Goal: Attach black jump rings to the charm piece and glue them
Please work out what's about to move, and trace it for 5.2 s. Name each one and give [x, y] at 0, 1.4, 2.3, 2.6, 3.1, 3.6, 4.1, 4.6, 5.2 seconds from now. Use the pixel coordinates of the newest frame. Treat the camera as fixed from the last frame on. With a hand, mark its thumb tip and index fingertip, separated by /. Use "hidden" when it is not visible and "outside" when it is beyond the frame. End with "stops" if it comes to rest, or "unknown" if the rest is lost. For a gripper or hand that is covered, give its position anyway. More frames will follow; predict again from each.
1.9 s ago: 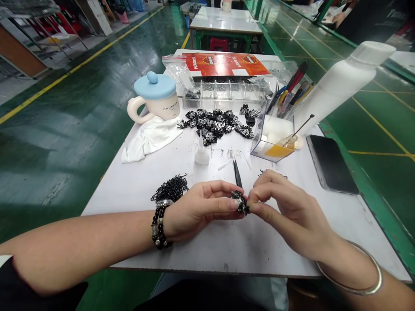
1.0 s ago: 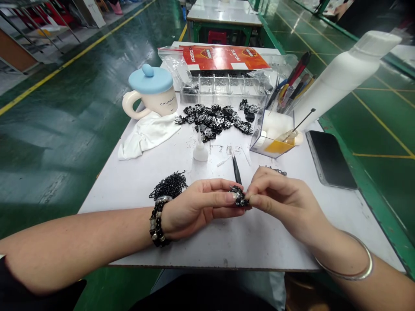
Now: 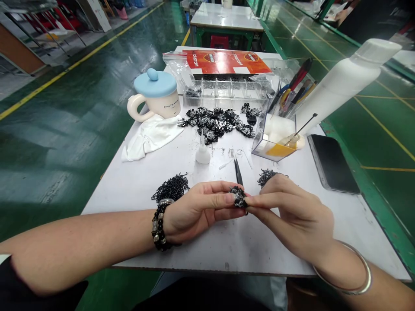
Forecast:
black and silver charm piece: [238, 198] [243, 214] [239, 201] [237, 200] [236, 205] stops
small white glue bottle: [203, 154] [203, 154] [203, 154] [203, 154] [203, 154] [228, 156] [298, 175] [287, 179] [288, 181]
left hand: [240, 197]/[244, 189] [229, 211]/[246, 209] [240, 203]/[241, 195] [238, 201]/[239, 197] [234, 209]/[238, 202] [233, 210]/[236, 202] [234, 207]/[235, 207] stops
right hand: [253, 206]/[245, 203] [246, 217]/[240, 204] [240, 200]/[251, 208] [239, 200]/[248, 207] [233, 171]/[235, 162] [223, 143]/[232, 151] [296, 172]/[297, 175] [278, 178]/[281, 186] [278, 178]/[283, 183]

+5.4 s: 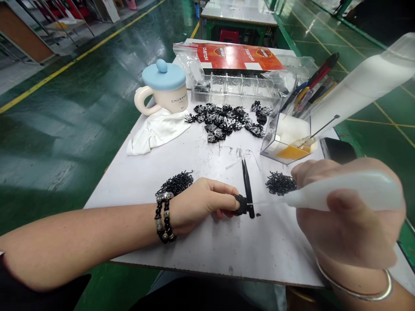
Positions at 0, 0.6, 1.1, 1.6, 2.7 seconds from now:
small white glue bottle: [337, 192] [309, 200] [312, 148] [201, 144] [200, 144]
thin stick with black tip: [320, 130] [320, 130] [320, 130] [320, 130] [323, 168]
right hand: [330, 192]/[325, 192] [297, 204]/[294, 196] [314, 144]/[321, 147] [210, 153]/[210, 133] [383, 148]/outside

